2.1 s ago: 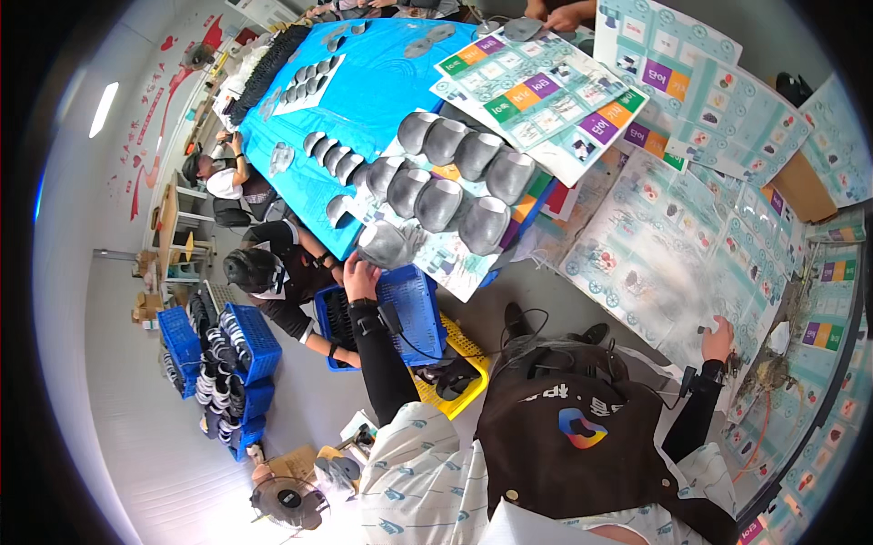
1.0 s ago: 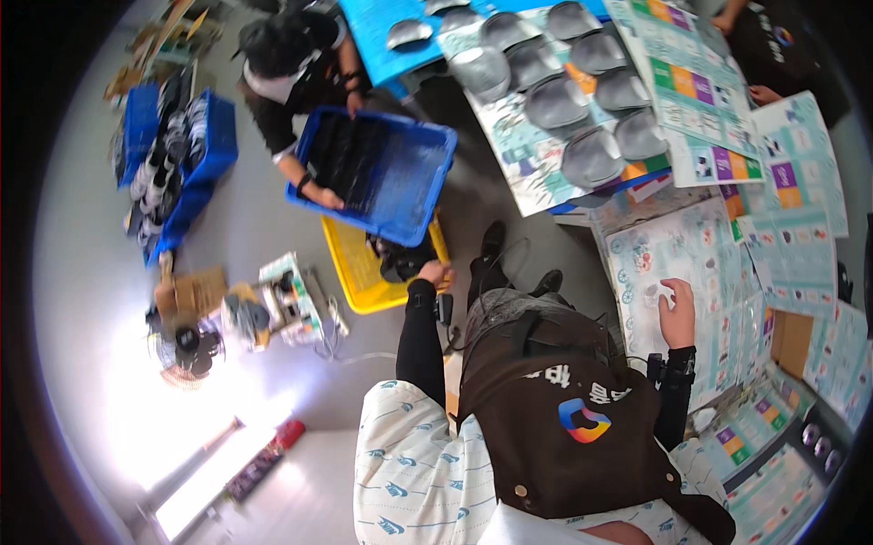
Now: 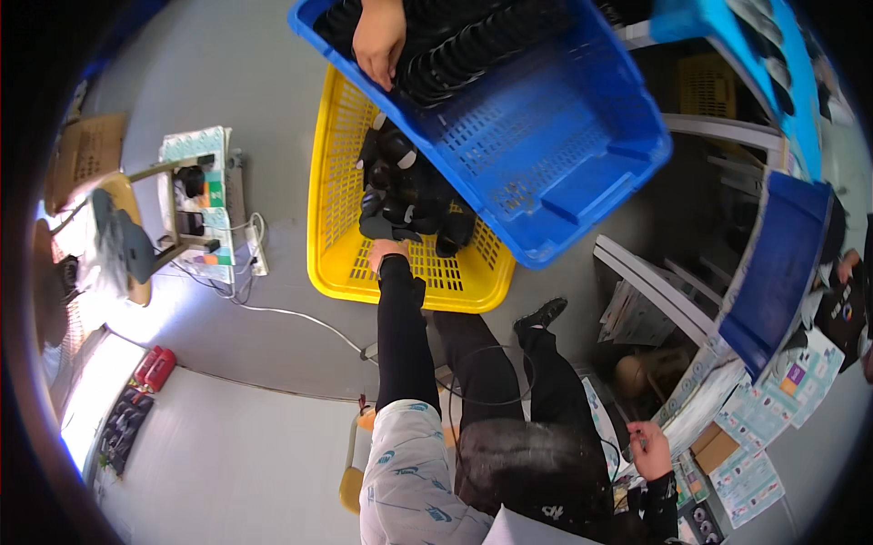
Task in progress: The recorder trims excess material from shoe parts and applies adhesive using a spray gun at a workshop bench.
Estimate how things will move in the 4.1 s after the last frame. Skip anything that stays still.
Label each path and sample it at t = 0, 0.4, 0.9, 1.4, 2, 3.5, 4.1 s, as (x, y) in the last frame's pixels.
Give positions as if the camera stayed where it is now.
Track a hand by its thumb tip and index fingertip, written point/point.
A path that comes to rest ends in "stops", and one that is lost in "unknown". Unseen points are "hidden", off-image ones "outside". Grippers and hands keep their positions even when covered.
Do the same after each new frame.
curved black shoe part with white tab: hidden (371, 222) (618, 421) (771, 526) (689, 439) stops
spray gun with orange hose: hidden hidden hidden outside (626, 482) (694, 471) (685, 472)
left hand: (408, 237)/(381, 244) (385, 238)/(376, 242) (544, 400)/(540, 402) (758, 465)/(764, 448) (679, 390)/(679, 377) (674, 400)/(672, 390) (676, 405)/(673, 394)
right hand: (636, 433)/(634, 426) (614, 418)/(610, 411) (638, 468)/(652, 413) (745, 471)/(751, 459) (610, 469)/(612, 475) (676, 459)/(671, 455) (666, 464)/(663, 459)

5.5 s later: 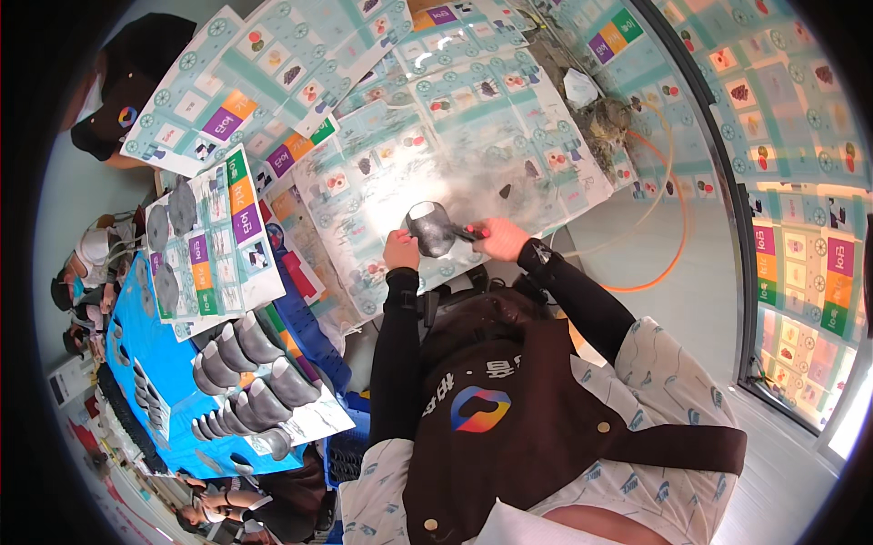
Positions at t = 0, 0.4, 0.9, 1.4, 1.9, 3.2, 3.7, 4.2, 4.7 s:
curved black shoe part with white tab: (431, 229) (426, 230) (426, 230) (417, 237) (363, 352) (251, 448) stops
spray gun with orange hose: (467, 233) (447, 226) (458, 227) (532, 185) (575, 177) stops
printed board holding shoe parts: (266, 386) (266, 386) (266, 386) (266, 386) (266, 386) (263, 401) (263, 417) (266, 421) (251, 420)
left hand: (416, 234)/(404, 228) (385, 244)/(378, 238) (390, 239)/(387, 238) (416, 230)/(405, 236) (357, 386)/(349, 382) (326, 412)/(319, 408) (334, 423)/(326, 421) (329, 440)/(319, 436) (311, 445)/(302, 439)
right hand: (475, 242)/(469, 230) (456, 231)/(454, 227) (469, 232)/(467, 228) (550, 190)/(553, 187) (538, 167)/(534, 145) (383, 324)/(371, 320) (348, 334)/(340, 334) (349, 333)/(341, 333) (321, 347)/(310, 345)

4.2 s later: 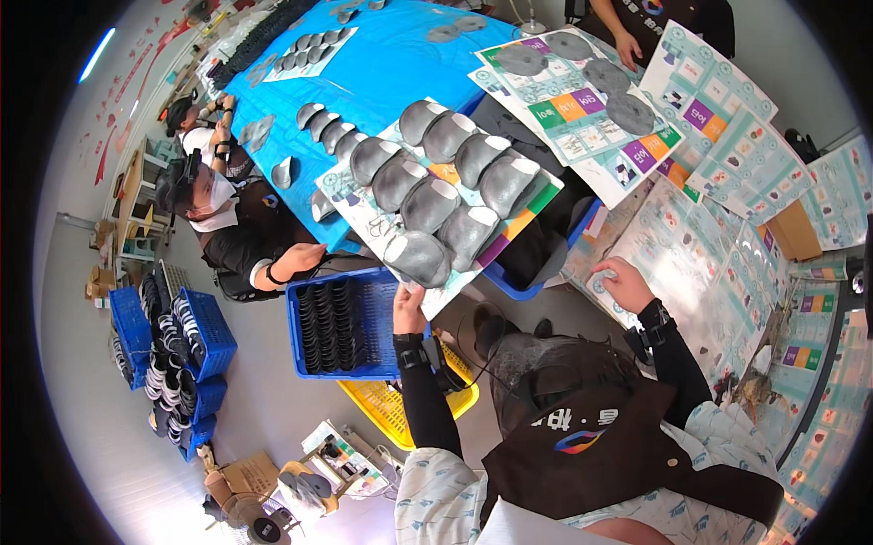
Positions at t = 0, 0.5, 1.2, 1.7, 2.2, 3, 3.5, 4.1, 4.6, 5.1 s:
printed board holding shoe parts: (439, 198) (419, 177) (374, 90) (383, 60) (386, 76) (372, 77) (372, 77) (372, 77) hidden hidden
left hand: (421, 283)/(419, 269) (393, 260)/(394, 247) (362, 163)/(364, 152) (385, 104)/(384, 99) (373, 103)/(372, 109) (365, 281)/(370, 264) (463, 521)/(462, 512) (433, 490)/(430, 487) (407, 438)/(407, 440) (413, 395)/(409, 399)
right hand: (606, 278)/(599, 269) (592, 254)/(584, 241) (571, 221)/(567, 209) (604, 255)/(603, 240) (602, 253)/(602, 240) (583, 250)/(572, 245) (486, 359)/(476, 363) (458, 421)/(452, 406) (434, 412)/(434, 389) (424, 385)/(426, 366)

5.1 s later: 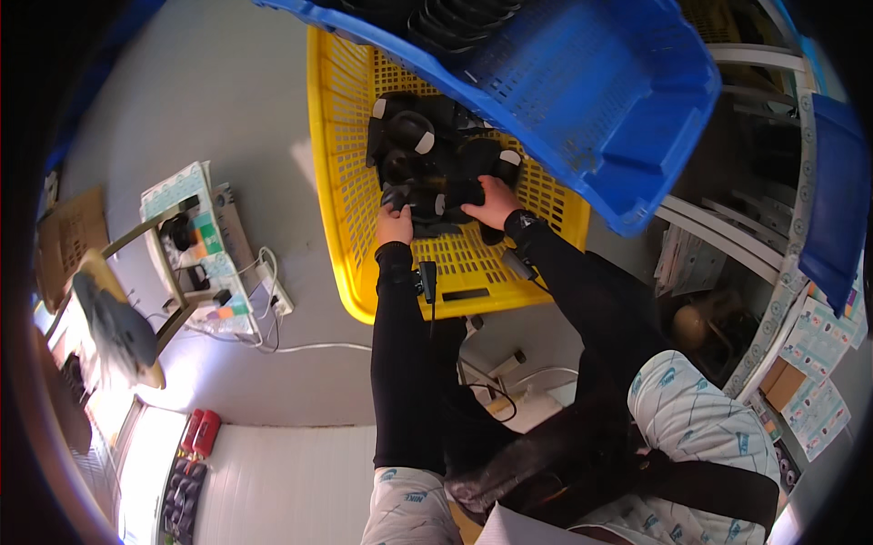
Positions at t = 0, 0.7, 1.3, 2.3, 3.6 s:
large stack of black shoe parts: (430, 198) (404, 161) (439, 176) (569, 275) (558, 265)
left hand: (409, 203)/(390, 202) (391, 162)/(373, 165) (421, 167)/(418, 158) (412, 204)/(412, 193) (445, 224)/(440, 207)
right hand: (464, 205)/(483, 175) (432, 168)/(443, 142) (468, 175)/(474, 147) (575, 282)/(565, 248) (566, 276)/(558, 239)

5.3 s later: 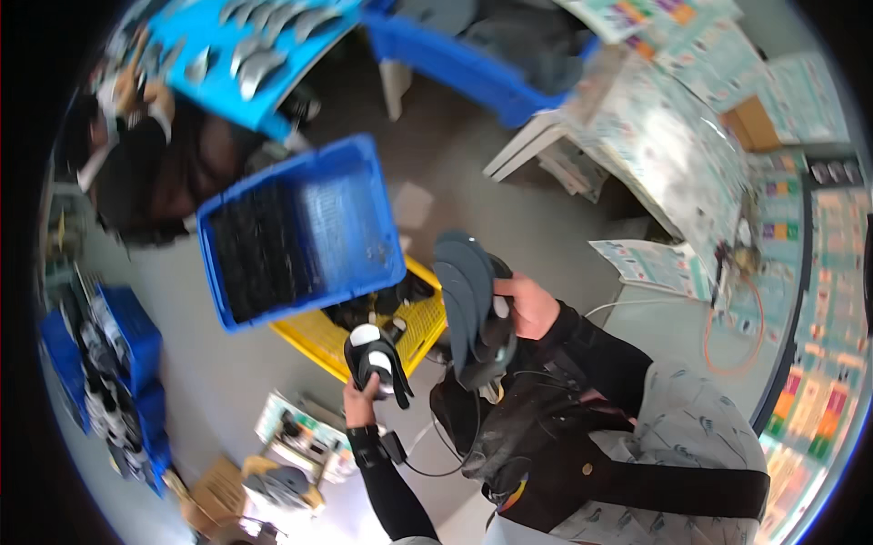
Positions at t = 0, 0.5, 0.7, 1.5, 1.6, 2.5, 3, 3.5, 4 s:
large stack of black shoe parts: (473, 311) (622, 151) (621, 97) (589, 60) (602, 67) (607, 58) stops
small stack of black shoe parts: (377, 362) (482, 236) (547, 175) (574, 91) (598, 89) (586, 87) stops
left hand: (372, 363)/(367, 359) (511, 238)/(488, 221) (568, 162)/(538, 143) (602, 97)/(598, 75) (617, 95)/(609, 82) (273, 273)/(269, 266) (316, 223)/(339, 238) outside/(554, 31) (636, 116)/(616, 186)
right hand: (478, 281)/(463, 263) (651, 134)/(638, 130) (637, 83)/(629, 84) (613, 47)/(615, 57) (615, 51)/(620, 58) (596, 35)/(595, 40) outside unknown

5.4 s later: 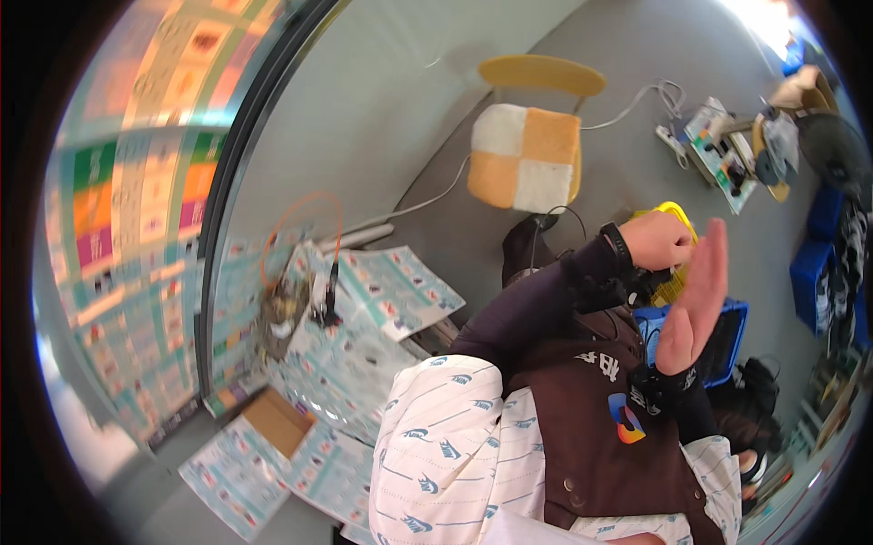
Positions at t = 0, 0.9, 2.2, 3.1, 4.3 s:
left hand: (689, 251)/(687, 251) (425, 245)/(436, 247) (499, 356)/(502, 354) (459, 337)/(445, 347) (488, 334)/(482, 340)
right hand: (689, 297)/(729, 229) (405, 347)/(357, 285) (442, 314)/(437, 309) (537, 197)/(529, 178) (525, 244)/(521, 235)

